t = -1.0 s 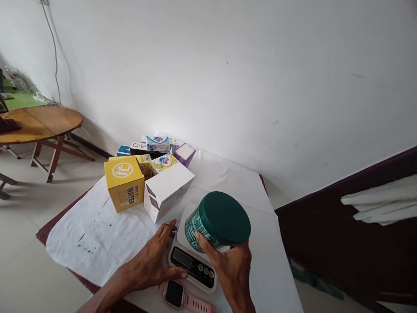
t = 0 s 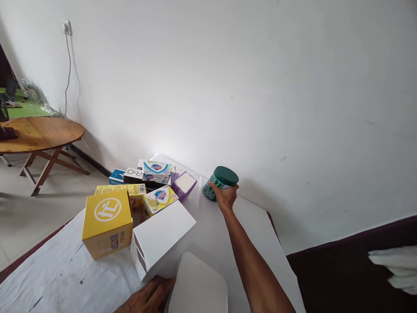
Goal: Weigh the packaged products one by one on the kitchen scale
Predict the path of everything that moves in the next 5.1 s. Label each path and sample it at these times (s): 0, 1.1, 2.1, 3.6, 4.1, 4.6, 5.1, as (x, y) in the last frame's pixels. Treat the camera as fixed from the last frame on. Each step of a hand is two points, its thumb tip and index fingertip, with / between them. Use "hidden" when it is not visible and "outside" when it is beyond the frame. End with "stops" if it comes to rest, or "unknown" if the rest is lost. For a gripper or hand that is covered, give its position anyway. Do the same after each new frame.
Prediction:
white carton with brown markings: (162, 237) (162, 245) (239, 278) (241, 275) (272, 220) (249, 189) (243, 193)
left hand: outside/(175, 280) outside/(177, 280) outside/(180, 290) (179, 263)/(187, 255) (179, 265)/(188, 257) (180, 265)/(188, 255) (178, 269)/(187, 258)
right hand: (210, 182)/(229, 182) (174, 261)/(172, 215) (260, 302)/(262, 261) (246, 306)/(243, 273) (266, 239)/(276, 231) (234, 192)/(247, 197) (230, 200)/(248, 198)

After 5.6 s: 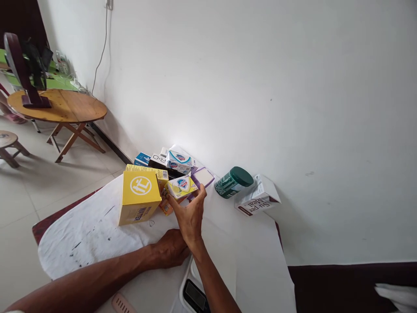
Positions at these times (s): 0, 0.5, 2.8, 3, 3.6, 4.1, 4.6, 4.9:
yellow WATER box: (139, 197) (139, 197) (248, 254) (246, 260) (248, 260) (310, 238) (296, 224) (288, 216)
left hand: (190, 246)/(192, 248) (188, 247)/(193, 245) (192, 245)/(194, 242) (187, 244)/(196, 240) stops
right hand: (169, 193)/(199, 182) (179, 196)/(203, 185) (237, 268)/(297, 267) (238, 268)/(287, 269) (233, 275)/(266, 275) (290, 235)/(323, 253) unknown

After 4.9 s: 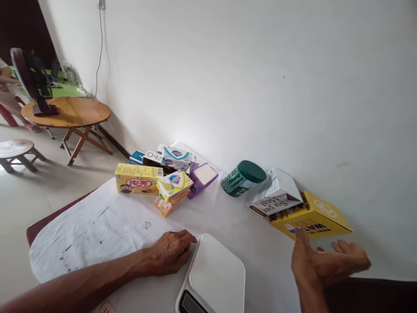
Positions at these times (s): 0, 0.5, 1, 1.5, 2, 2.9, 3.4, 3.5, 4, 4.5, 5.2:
purple tissue pack: (203, 178) (203, 178) (216, 209) (241, 265) (237, 282) (236, 189) (235, 193) stops
yellow and white soap box: (175, 183) (175, 183) (175, 183) (175, 183) (175, 183) (175, 183) (175, 183) (175, 183) (191, 194) (219, 270) (219, 274)
left hand: (186, 253)/(198, 246) (186, 254)/(197, 244) (185, 252)/(196, 245) (185, 251)/(195, 246) (186, 249)/(195, 245) (185, 250)/(197, 245) (185, 252)/(192, 249) (185, 252)/(189, 252) (185, 251)/(192, 248) (185, 250)/(196, 246) (187, 249)/(197, 245)
right hand: (291, 219)/(338, 229) (202, 194)/(215, 183) unknown

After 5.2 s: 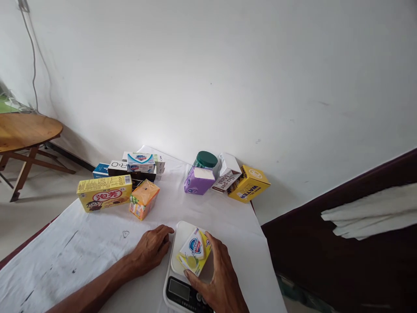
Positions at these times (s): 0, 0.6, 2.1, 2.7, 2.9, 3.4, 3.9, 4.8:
yellow and white soap box: (195, 251) (212, 152) stops
orange packet: (144, 199) (144, 199) (153, 202) (198, 247) (199, 246) (215, 230) (225, 192) (217, 195)
left hand: (166, 242)/(174, 235) (167, 242)/(175, 235) (166, 245)/(170, 242) (165, 243)/(173, 237) (165, 243)/(173, 236) (166, 242)/(175, 235) (166, 242)/(175, 236) (167, 247)/(171, 242)
right hand: (192, 268)/(205, 231) (205, 154)/(220, 149) (144, 208)/(162, 186) (190, 255)/(208, 227) (191, 258)/(214, 226) (208, 241)/(224, 223) (216, 191)/(234, 193) (127, 183)/(139, 169)

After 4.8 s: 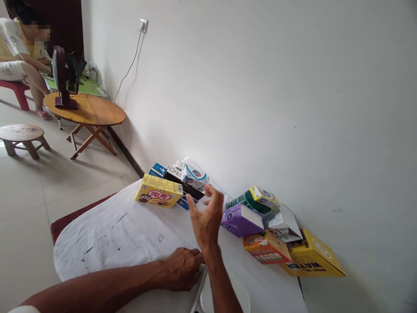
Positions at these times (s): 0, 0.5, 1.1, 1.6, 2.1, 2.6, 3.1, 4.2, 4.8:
blue and white soap box: (195, 177) (196, 176) (232, 301) (231, 305) (263, 216) (259, 216) stops
flat yellow snack box: (159, 191) (159, 191) (159, 191) (159, 191) (159, 191) (159, 191) (159, 191) (238, 259) (244, 308)
right hand: (189, 194)/(202, 184) (191, 185)/(196, 174) outside/(235, 289) outside/(240, 297) (267, 225)/(270, 213) (258, 220)/(266, 206) (178, 199)/(180, 181) (252, 279)/(257, 263) outside

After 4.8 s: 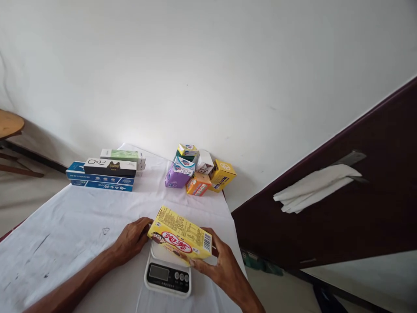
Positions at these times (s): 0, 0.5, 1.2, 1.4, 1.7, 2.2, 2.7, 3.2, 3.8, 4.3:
flat yellow snack box: (182, 237) (231, 212) (224, 200) (221, 197) stops
black and white R&O box: (110, 167) (110, 167) (110, 167) (110, 167) (110, 167) (108, 165) (166, 231) (168, 238) (215, 222) (211, 218)
left hand: (149, 231)/(153, 231) (150, 229)/(155, 224) (148, 234)/(156, 226) (148, 235)/(156, 226) (148, 236)/(155, 226) (148, 236)/(155, 227) (144, 226)/(152, 220) stops
right hand: (191, 257)/(193, 232) (234, 226)/(240, 221) unknown

